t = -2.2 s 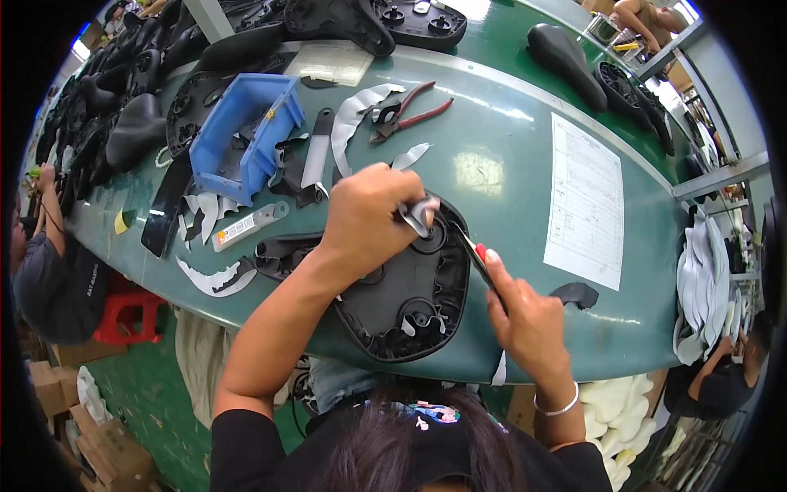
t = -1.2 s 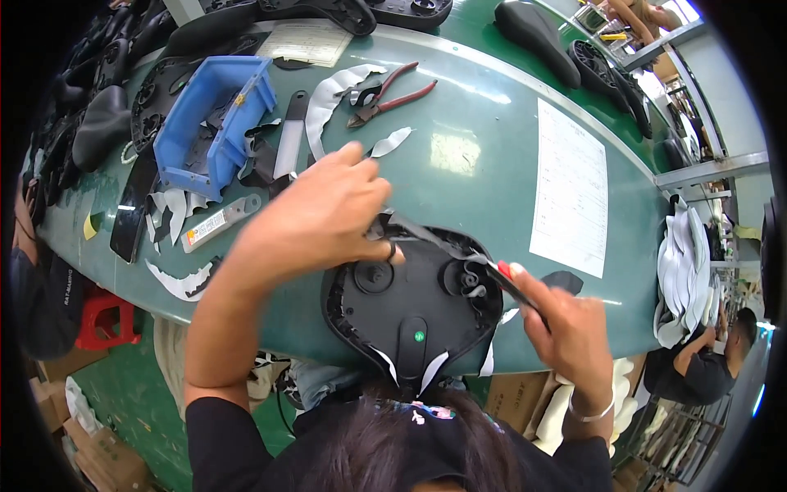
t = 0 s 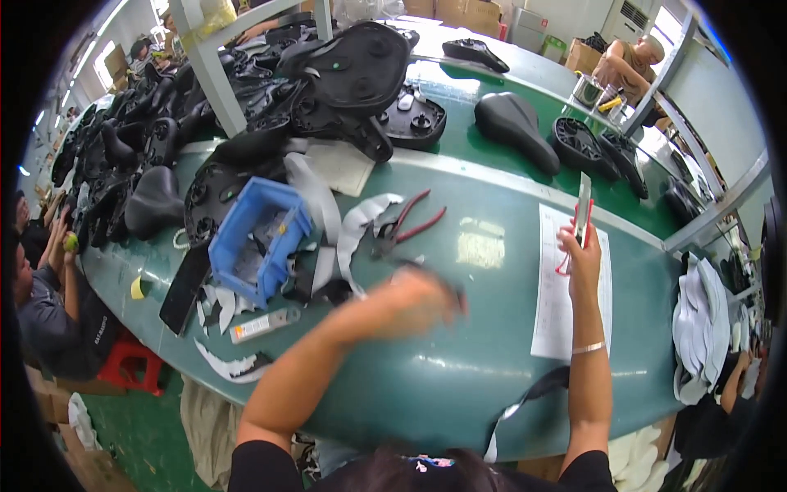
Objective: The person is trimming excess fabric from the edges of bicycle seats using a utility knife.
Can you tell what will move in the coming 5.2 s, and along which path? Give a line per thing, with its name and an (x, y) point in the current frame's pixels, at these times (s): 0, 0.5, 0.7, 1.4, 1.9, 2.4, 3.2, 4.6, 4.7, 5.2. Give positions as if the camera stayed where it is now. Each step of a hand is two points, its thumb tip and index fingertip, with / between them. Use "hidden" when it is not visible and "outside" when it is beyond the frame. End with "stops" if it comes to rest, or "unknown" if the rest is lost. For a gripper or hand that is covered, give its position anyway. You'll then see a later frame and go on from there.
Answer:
red utility knife: (583, 215) (558, 141) (578, 127) (544, 173) (566, 150) (581, 166) (505, 338) (492, 370) (487, 391) (483, 379)
wide black bicycle seat: (514, 127) (508, 112) (517, 127) (500, 143) (493, 176) stops
black bicycle seat: (580, 146) (580, 146) (580, 146) (580, 146) (549, 131) (555, 135) (410, 339) (416, 395) (413, 395) (410, 361)
black and white fabric strip: (430, 280) (446, 339) stops
black and white fabric strip: hidden hidden hidden hidden hidden hidden hidden (454, 338) (418, 324) (436, 283)
left hand: (438, 316)/(437, 314) (456, 270)/(437, 283) (452, 261)/(436, 272) unknown
right hand: (567, 232)/(574, 220) (545, 136)/(550, 133) (560, 130)/(564, 131) (534, 172)/(527, 162) (556, 149)/(558, 142) (572, 165)/(572, 159) (522, 353)/(494, 333) (506, 402)/(501, 366) (495, 423)/(497, 387) (493, 408)/(496, 371)

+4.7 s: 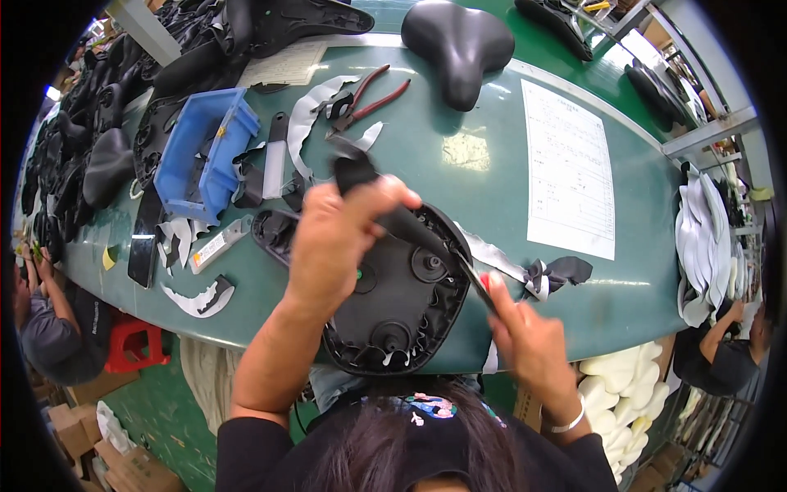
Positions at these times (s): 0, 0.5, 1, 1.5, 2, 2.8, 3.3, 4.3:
red utility knife: (480, 287) (473, 270) (475, 238) (547, 257) (508, 223) (489, 349) (635, 185) (558, 24)
black bicycle seat: (387, 295) (381, 256) (394, 318) (469, 308) (405, 219) (425, 267) (390, 257) outside
black bicycle seat: (555, 25) (555, 25) (555, 25) (555, 25) (555, 25) (555, 25) (555, 25) outside
black and white fabric strip: (381, 203) (402, 156) (311, 277) (373, 295) hidden hidden hidden (387, 251)
left hand: (394, 181)/(402, 211) (382, 136)/(364, 159) (189, 262)/(271, 296) (361, 364)/(361, 339) (372, 245)/(351, 183) (430, 343)/(386, 281) (360, 288)/(353, 220) (430, 113)/(422, 108)
right hand: (493, 326)/(490, 280) (489, 307)/(488, 260) (516, 249)/(476, 227) (567, 284)/(548, 245) (521, 251)/(517, 207) (490, 369)/(510, 325) (626, 191)/(634, 186) (534, 23)/(544, 24)

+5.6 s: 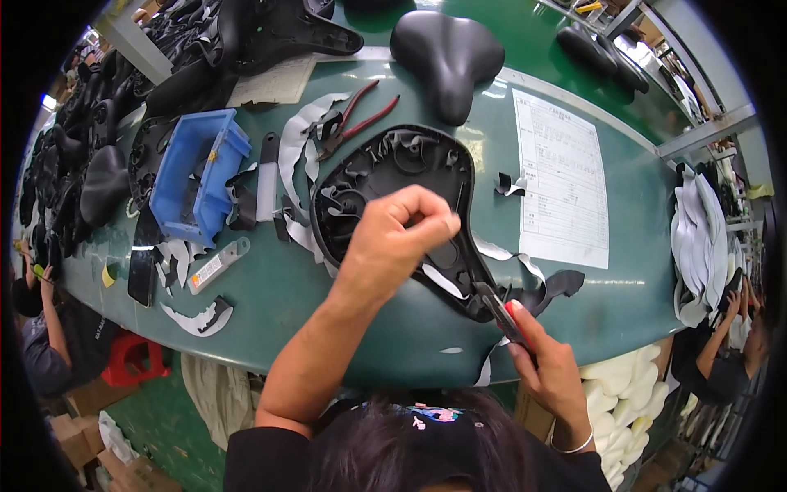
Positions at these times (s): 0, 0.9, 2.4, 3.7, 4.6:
red utility knife: (507, 320) (504, 305) (484, 272) (453, 280) (457, 285)
black bicycle seat: (400, 209) (396, 223) (361, 278) (352, 352) (357, 293)
black and white fabric strip: hidden hidden hidden (425, 292) (372, 197)
left hand: (450, 222)/(448, 226) (442, 256)/(443, 248) (324, 213)/(329, 207) (415, 297)/(415, 269) (359, 183)/(348, 186)
right hand: (511, 345)/(515, 301) (534, 337)/(507, 298) (490, 286)/(490, 247) (430, 331)/(444, 262) (479, 319)/(467, 276)

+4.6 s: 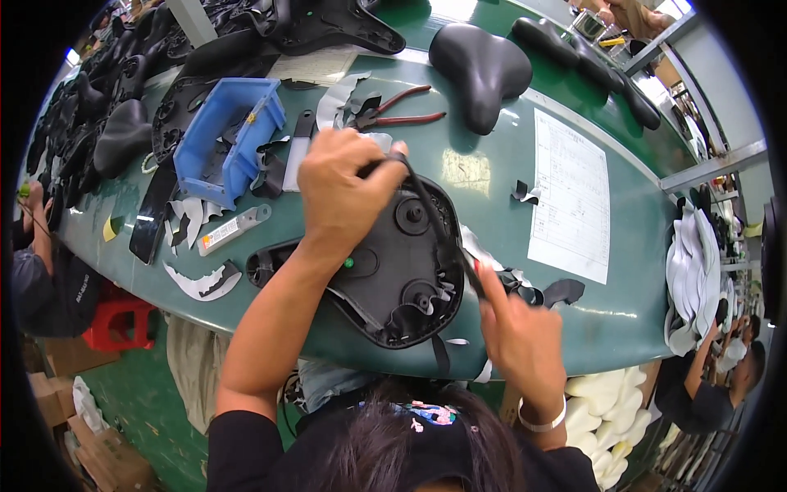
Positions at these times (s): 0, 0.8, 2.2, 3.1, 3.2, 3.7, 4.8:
red utility knife: (473, 273) (520, 287) (535, 43) (477, 309) (521, 266) (494, 258) (518, 260)
black bicycle seat: (381, 264) (432, 310) outside outside outside hidden hidden
black bicycle seat: (545, 42) (545, 42) (504, 12) (413, 197) (410, 200) (417, 217) (394, 284)
black and white fabric strip: (408, 175) (412, 237) (396, 149) (439, 133) stops
left hand: (397, 161)/(385, 163) (386, 257)/(385, 227) (456, 173)/(444, 172) (382, 148)/(382, 149) (383, 151)/(380, 153) (401, 165)/(397, 165) (435, 247)/(427, 237)
right hand: (490, 309)/(484, 265) (546, 321)/(527, 279) (532, 28)/(535, 29) (478, 315)/(467, 279) (503, 296)/(505, 249) (499, 307)/(501, 259) (514, 281)/(523, 231)

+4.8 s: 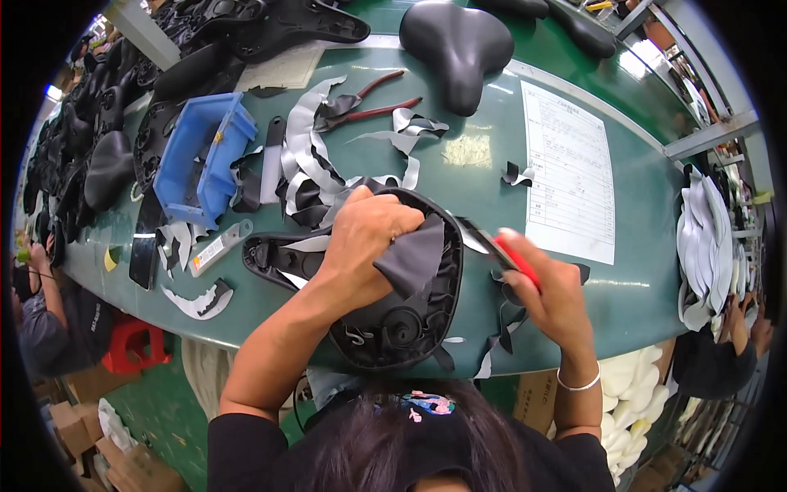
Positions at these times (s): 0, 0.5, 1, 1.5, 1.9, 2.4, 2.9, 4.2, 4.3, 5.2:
red utility knife: (507, 255) (477, 253) (482, 209) (510, 285) (521, 291) (517, 272) (485, 163) (609, 118) (607, 108) (585, 64)
black bicycle seat: (381, 289) (395, 272) (413, 279) (424, 318) (416, 319) (407, 279) (405, 289) (386, 148) (377, 90) outside
black bicycle seat: (543, 0) (543, 0) (543, 0) (543, 0) (543, 0) (543, 0) (543, 0) (543, 0) (543, 0) outside
narrow black bicycle seat: (584, 30) (584, 30) (584, 30) (584, 30) (584, 30) (584, 30) (584, 30) (584, 30) (584, 30) (547, 27)
black and white fabric strip: (412, 256) (435, 134) (352, 216) (317, 243) (376, 205) (376, 205) (376, 205) (376, 205) (376, 205) hidden
left hand: (417, 249)/(407, 239) (425, 192)/(414, 167) (283, 203)/(347, 217) (292, 169)/(322, 172) (403, 263)/(414, 232) (355, 228)/(356, 196) (404, 238)/(396, 199) (318, 102)/(333, 121) (300, 62)/(322, 79) outside
right hand: (504, 276)/(509, 223) (494, 285)/(486, 234) (516, 220)/(481, 196) (541, 318)/(520, 275) (538, 325)/(509, 284) (500, 294)/(526, 240) (453, 212)/(456, 169) (561, 144)/(570, 118) (577, 110)/(587, 93) (571, 59)/(579, 54)

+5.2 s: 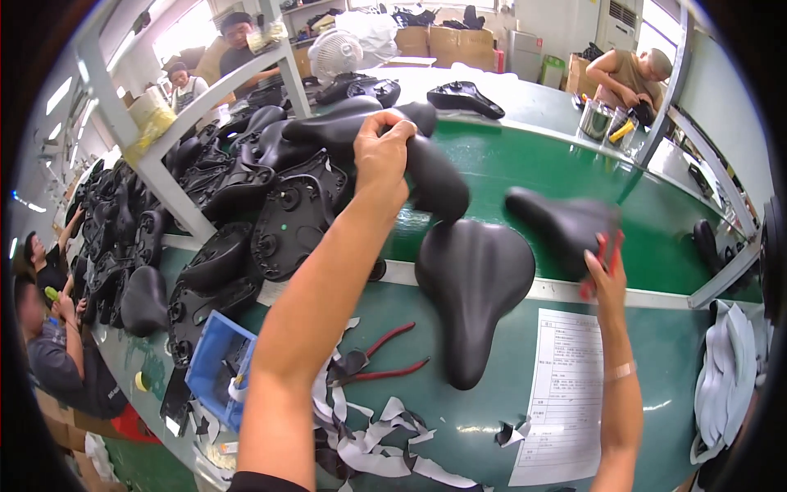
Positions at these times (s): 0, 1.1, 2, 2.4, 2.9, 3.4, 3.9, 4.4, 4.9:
red utility knife: (607, 252) outside (480, 490) outside outside outside (442, 480) outside outside
black bicycle seat: (433, 172) outside outside outside outside outside outside outside outside
narrow black bicycle seat: (568, 230) (569, 429) stops
black and white fabric strip: hidden hidden outside outside outside outside outside (370, 488) outside
left hand: (410, 125)/(401, 123) (364, 460)/(374, 452) outside/(303, 466) outside outside outside outside outside/(359, 485) (358, 463)/(402, 476)
right hand: (592, 254)/(602, 236) outside outside/(470, 479) outside outside outside (482, 483)/(446, 474) outside outside

